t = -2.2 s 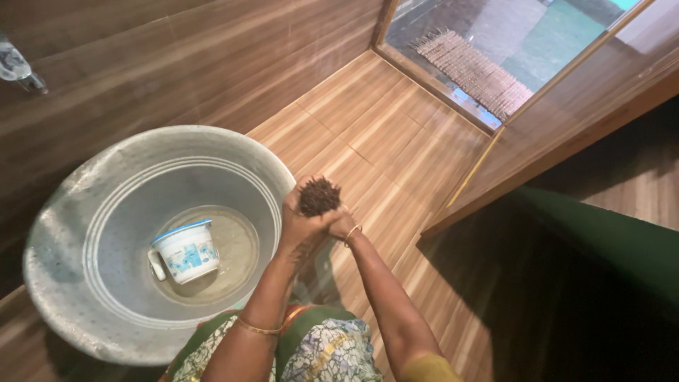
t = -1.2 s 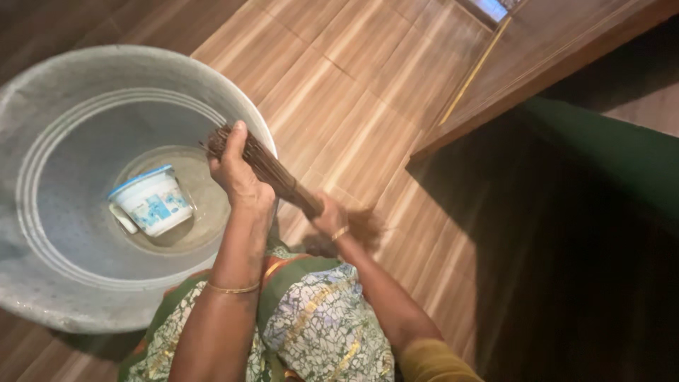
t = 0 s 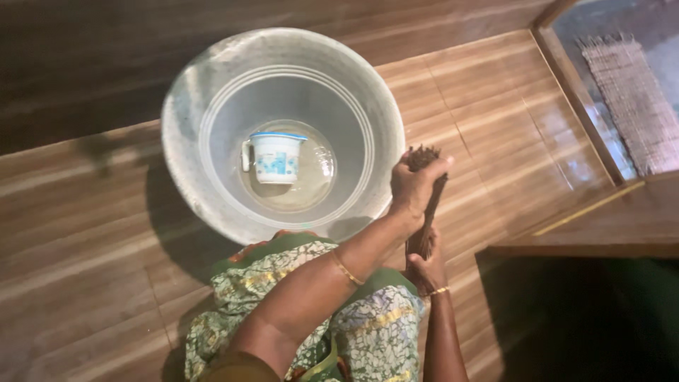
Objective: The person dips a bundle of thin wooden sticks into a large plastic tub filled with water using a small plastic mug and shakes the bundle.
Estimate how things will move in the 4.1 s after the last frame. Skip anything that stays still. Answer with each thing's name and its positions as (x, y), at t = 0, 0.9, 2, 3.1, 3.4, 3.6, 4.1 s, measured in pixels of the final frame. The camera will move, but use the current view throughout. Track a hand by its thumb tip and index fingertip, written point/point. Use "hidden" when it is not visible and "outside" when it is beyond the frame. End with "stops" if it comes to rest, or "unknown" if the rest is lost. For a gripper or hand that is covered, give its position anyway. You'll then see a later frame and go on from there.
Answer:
bundle of thin wooden sticks (broom): (424, 218) (440, 311) (400, 316) stops
large grey tub: (283, 140) (283, 140) (316, 126) (364, 132) (366, 137) (370, 142) (295, 131)
white plastic mug with blue rim: (276, 158) (276, 158) (276, 158) (317, 161) (341, 155) (366, 129) (436, 176)
left hand: (449, 160)/(437, 161) (372, 88)/(378, 90) (252, 174)/(243, 153) (307, 147)/(300, 130) (312, 153)/(305, 134) (314, 155)/(309, 133) (231, 174)/(221, 160)
right hand: (407, 253)/(429, 222) (415, 310)/(409, 283) (375, 211)/(374, 179) (344, 165)/(336, 160) (359, 153)/(360, 151) (367, 147)/(364, 145) (444, 206)/(446, 198)

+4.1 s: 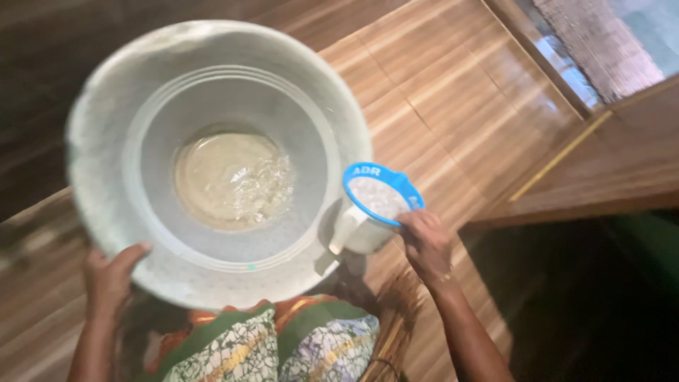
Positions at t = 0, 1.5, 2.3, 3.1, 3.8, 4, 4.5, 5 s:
bundle of thin wooden sticks (broom): (390, 340) (390, 340) (364, 207) (363, 216) (367, 202) (368, 201) (405, 215) (414, 245)
large grey tub: (221, 167) (181, 179) stops
white plastic mug with blue rim: (375, 209) (502, 352) (415, 381) (398, 356) (384, 298) (400, 325) (476, 196) (271, 189)
left hand: (144, 246)/(131, 230) (363, 361)/(419, 294) (412, 252)/(395, 233) (413, 249)/(404, 228) (395, 216)/(387, 200) (394, 212)/(383, 197) (423, 261)/(415, 224) (418, 322)/(430, 283)
right hand: (400, 227)/(398, 220) (491, 347)/(493, 337) outside (406, 376)/(403, 376) (352, 310)/(352, 304) (388, 324)/(386, 320) (473, 224)/(482, 208) (310, 190)/(305, 187)

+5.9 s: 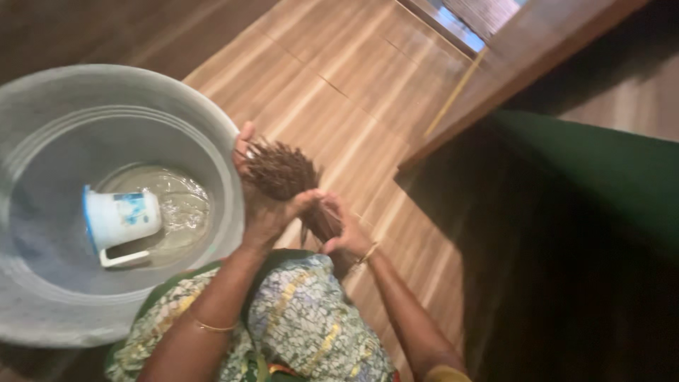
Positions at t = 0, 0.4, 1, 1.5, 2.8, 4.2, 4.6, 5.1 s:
bundle of thin wooden sticks (broom): (300, 194) (309, 194) (324, 241) (323, 192) (341, 249) (332, 227) (320, 174) (346, 187)
left hand: (325, 195)/(268, 142) (342, 208)/(316, 151) (315, 195)/(309, 182) (313, 174)/(298, 157) (334, 209)/(329, 195) (321, 182)/(311, 172) (319, 167)/(299, 152) (360, 213)/(370, 190)
right hand: (324, 243)/(329, 191) (330, 185)/(317, 180) (318, 264)/(338, 239) (333, 219)/(344, 191) (346, 258)/(354, 248) (333, 239)/(343, 227) (333, 183)/(345, 168) (357, 170)/(336, 171)

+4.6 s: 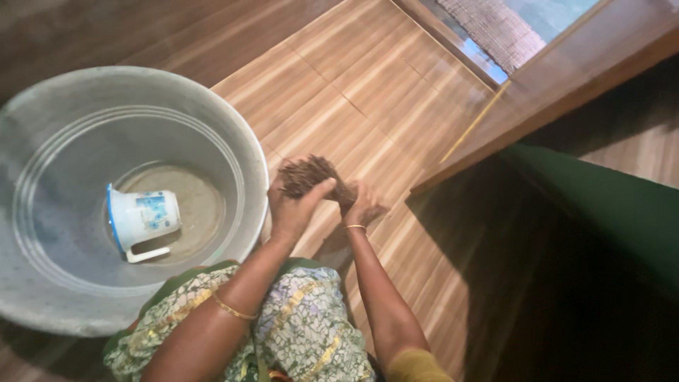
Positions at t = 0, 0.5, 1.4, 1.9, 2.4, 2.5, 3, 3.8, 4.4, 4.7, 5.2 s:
bundle of thin wooden sticks (broom): (331, 188) (355, 203) (350, 263) (354, 246) (357, 230) (340, 238) (429, 292) (436, 259) outside (460, 315) (431, 356)
left hand: (331, 182)/(313, 165) (366, 231)/(379, 209) (334, 174)/(324, 151) (331, 163)/(325, 145) (333, 173)/(328, 153) (332, 177)/(326, 157) (339, 194)/(339, 172) (343, 200)/(342, 180) (344, 184)/(345, 168) (337, 182)/(338, 167) (340, 195)/(339, 179)
right hand: (342, 198)/(355, 185) (367, 188)/(346, 186) (357, 272)/(371, 263) (315, 256)/(322, 241) (347, 237)/(360, 226) (341, 251)/(353, 233) (429, 265)/(432, 275) (431, 257)/(449, 253) (423, 342)/(436, 352) (455, 300)/(472, 300) (403, 338)/(415, 346)

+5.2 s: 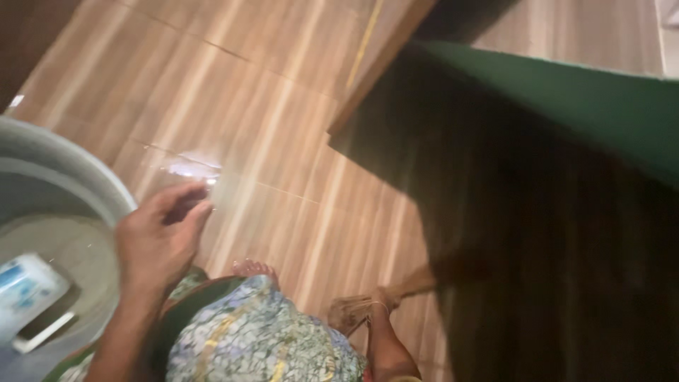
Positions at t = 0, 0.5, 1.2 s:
bundle of thin wooden sticks (broom): (403, 290) (269, 261) (233, 184)
left hand: (206, 204)/(198, 184) (186, 199)/(177, 184) (157, 181)/(133, 152)
right hand: (374, 286)/(387, 286) (289, 284)/(288, 266) (241, 205)/(249, 191)

